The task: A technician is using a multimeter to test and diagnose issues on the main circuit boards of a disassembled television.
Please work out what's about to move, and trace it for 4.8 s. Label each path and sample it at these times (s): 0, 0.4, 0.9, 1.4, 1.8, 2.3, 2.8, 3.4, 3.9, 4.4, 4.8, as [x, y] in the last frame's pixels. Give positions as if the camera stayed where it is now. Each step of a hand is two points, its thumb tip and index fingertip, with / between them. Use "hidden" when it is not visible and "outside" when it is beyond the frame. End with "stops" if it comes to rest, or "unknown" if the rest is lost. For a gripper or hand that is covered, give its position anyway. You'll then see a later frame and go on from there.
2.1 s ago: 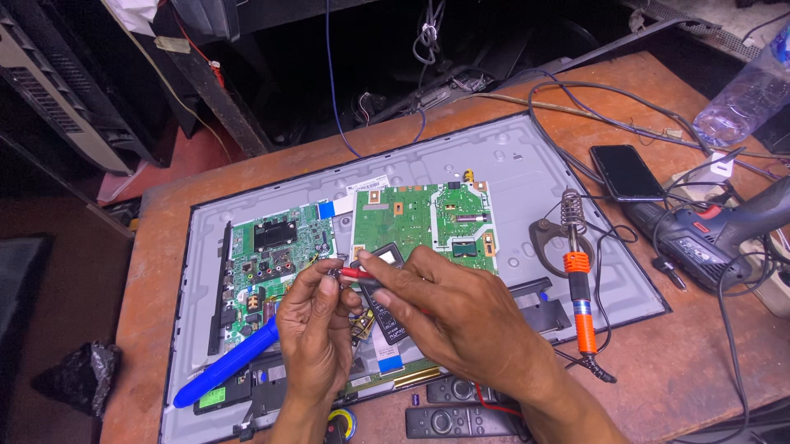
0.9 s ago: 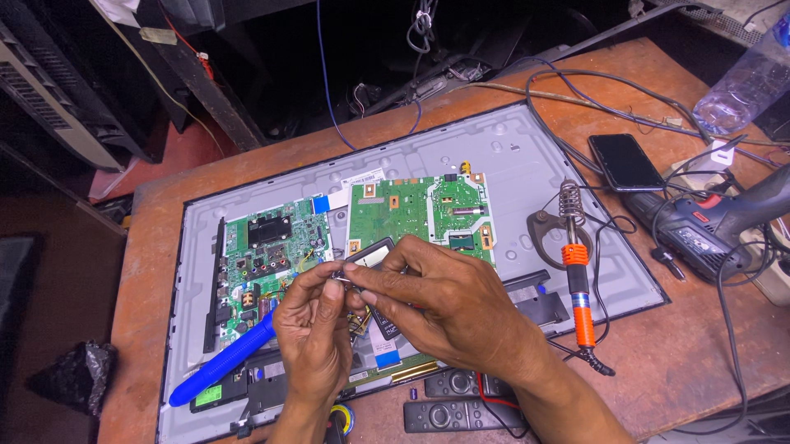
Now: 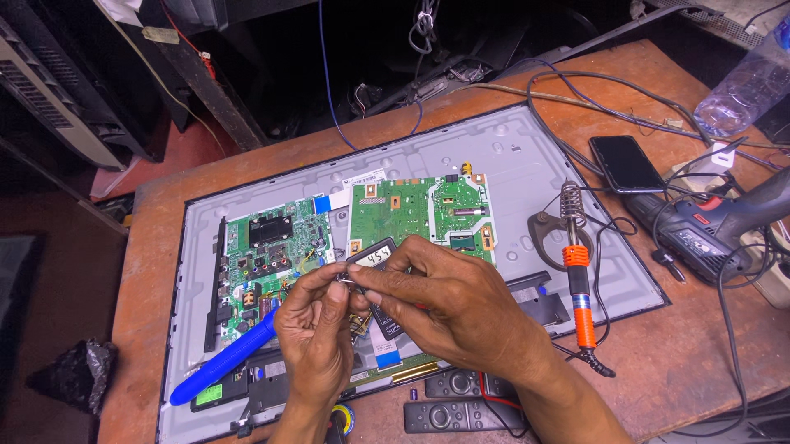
red multimeter probe: [362, 281] [361, 281] [361, 280] [372, 268] [376, 271] [377, 282] [384, 280] [400, 281] [399, 276] [376, 270] [393, 280]
black multimeter probe: [362, 289] [361, 289] [361, 287] [397, 279] [392, 283] [396, 292] [402, 288] [419, 289] [417, 284] [412, 274] [408, 273]
small electronic component: [342, 276] [341, 276] [338, 276] [340, 270] [334, 263] hidden hidden [362, 288] [363, 288] [347, 271] [349, 275]
left hand: [340, 290]/[342, 267] [339, 289]/[342, 267] [337, 289]/[340, 266] [339, 284]/[342, 259] [332, 273]/[337, 252] [328, 271]/[338, 260] [344, 288]/[355, 278] [357, 296]/[362, 284] [362, 300]/[369, 275] [344, 282]/[346, 260] [349, 288]/[347, 257]
right hand: [378, 297]/[351, 268] [380, 298]/[352, 268] [381, 296]/[352, 267] [379, 288]/[368, 268] [361, 296]/[357, 267] [366, 300]/[354, 274] [366, 299]/[352, 276] [370, 303]/[359, 285] [375, 295]/[360, 274] [380, 291]/[378, 268] [376, 292]/[368, 267]

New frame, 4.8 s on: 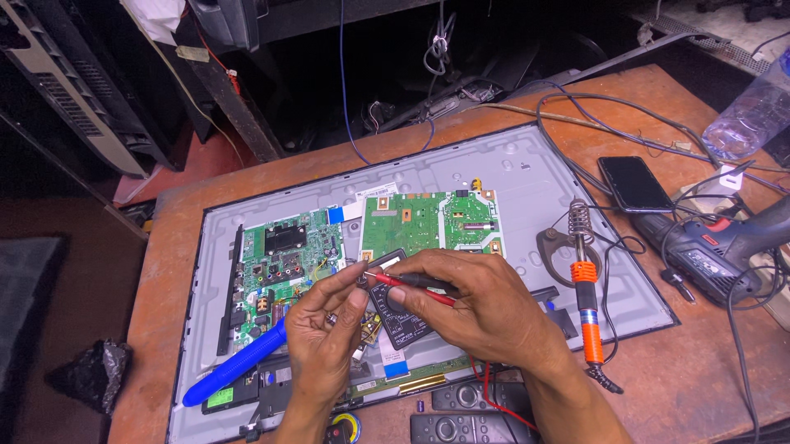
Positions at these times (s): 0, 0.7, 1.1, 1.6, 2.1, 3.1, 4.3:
red multimeter probe: [407, 287] [399, 290] [383, 285] [379, 284] [380, 283] [379, 284] [398, 287]
black multimeter probe: [422, 281] [411, 284] [391, 293] [388, 293] [388, 293] [389, 293] [416, 282]
left hand: [363, 295]/[361, 266] [363, 297]/[364, 276] [374, 298]/[372, 278] stops
right hand: [391, 298]/[384, 274] [392, 306]/[376, 268] [406, 305]/[378, 271] [399, 303]/[375, 270] stops

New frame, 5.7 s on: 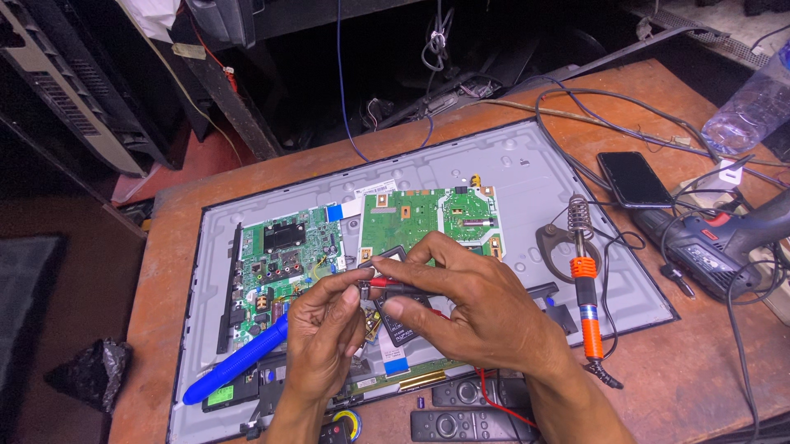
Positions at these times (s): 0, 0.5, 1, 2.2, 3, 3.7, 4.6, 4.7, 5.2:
red multimeter probe: [383, 282] [383, 281] [384, 281] [378, 285] [376, 284] [375, 290] [376, 293] [374, 297] [375, 289]
right hand: [393, 309]/[373, 259] [389, 300]/[372, 262] [392, 300]/[375, 263] [385, 304]/[370, 268] [384, 306]/[370, 273] [389, 315]/[368, 278] [390, 315]/[368, 275] [387, 319]/[367, 282] [386, 313]/[368, 265]

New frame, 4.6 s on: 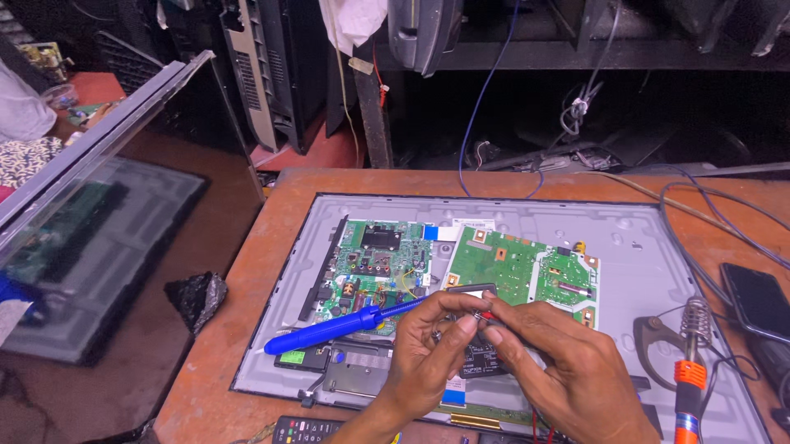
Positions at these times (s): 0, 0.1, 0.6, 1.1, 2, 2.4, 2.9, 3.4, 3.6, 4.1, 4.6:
red multimeter probe: [488, 316] [487, 319] [492, 312] [489, 313] [496, 317] [497, 318] [500, 319] stops
left hand: [472, 319]/[486, 311] [470, 323]/[482, 311] [470, 321]/[481, 306] [478, 322]/[480, 299] [481, 330]/[473, 311] stops

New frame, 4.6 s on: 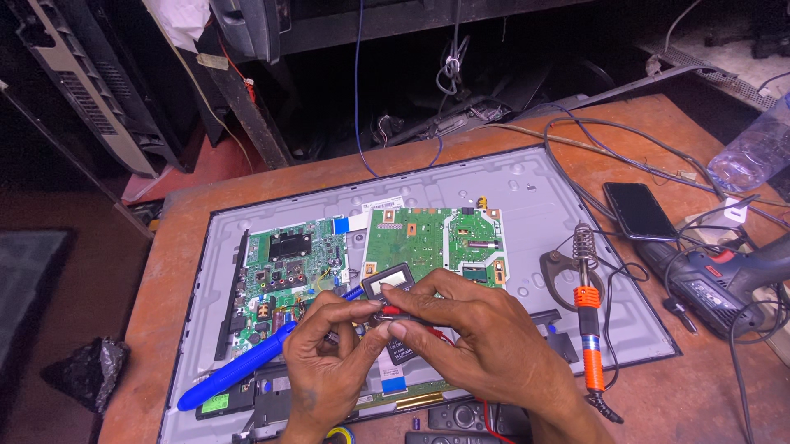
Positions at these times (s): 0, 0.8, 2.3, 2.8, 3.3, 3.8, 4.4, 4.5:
red multimeter probe: [394, 311] [394, 309] [395, 305] [393, 308] [389, 310] [413, 312] [386, 317] [385, 316]
black multimeter probe: [401, 319] [402, 317] [416, 315] [420, 316] [413, 319] [384, 345] [397, 324] [397, 322]
left hand: [389, 325]/[376, 308] [389, 325]/[377, 309] [371, 318]/[381, 297] [373, 318]/[382, 303] [374, 321]/[383, 308] stops
right hand: [398, 332]/[379, 289] [399, 330]/[380, 286] [418, 322]/[384, 287] [417, 324]/[390, 293] [420, 325]/[385, 295] [400, 389]/[386, 365] [406, 337]/[381, 295] [403, 336]/[381, 295]

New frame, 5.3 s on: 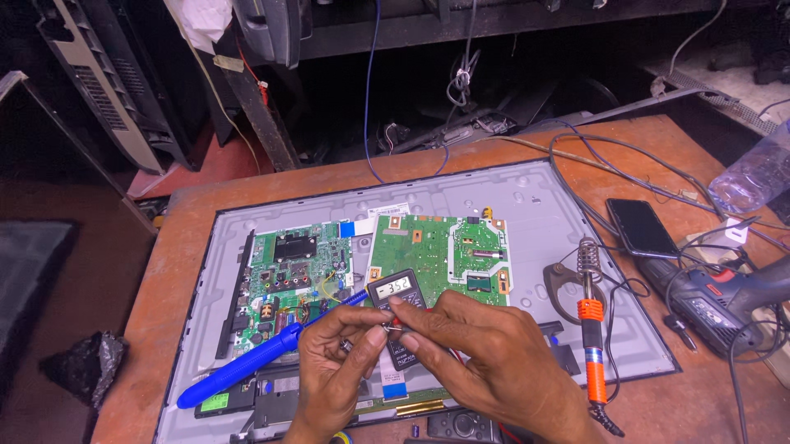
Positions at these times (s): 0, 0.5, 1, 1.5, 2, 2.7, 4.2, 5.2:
red multimeter probe: [397, 321] [400, 321] [400, 318] [402, 313] [404, 307] [404, 303] [382, 377] [409, 376]
black multimeter probe: [409, 331] [411, 330] [408, 325] [412, 321] [413, 313] [414, 308] hidden hidden
small electronic component: [385, 327] [386, 327] [386, 323] [390, 319] [392, 312] [393, 307] hidden hidden
left hand: [381, 332]/[389, 324] [383, 332]/[389, 324] [385, 328]/[391, 318] [388, 325]/[392, 314] [392, 318]/[395, 308] [392, 312]/[397, 302] [358, 388]/[362, 383] [393, 389]/[394, 383]
right hand: [412, 343]/[393, 302] [412, 341]/[393, 302] [411, 337]/[393, 299] [416, 332]/[396, 297] [416, 325]/[398, 292] [415, 319]/[398, 287] [398, 320]/[423, 322] [410, 322]/[425, 329]

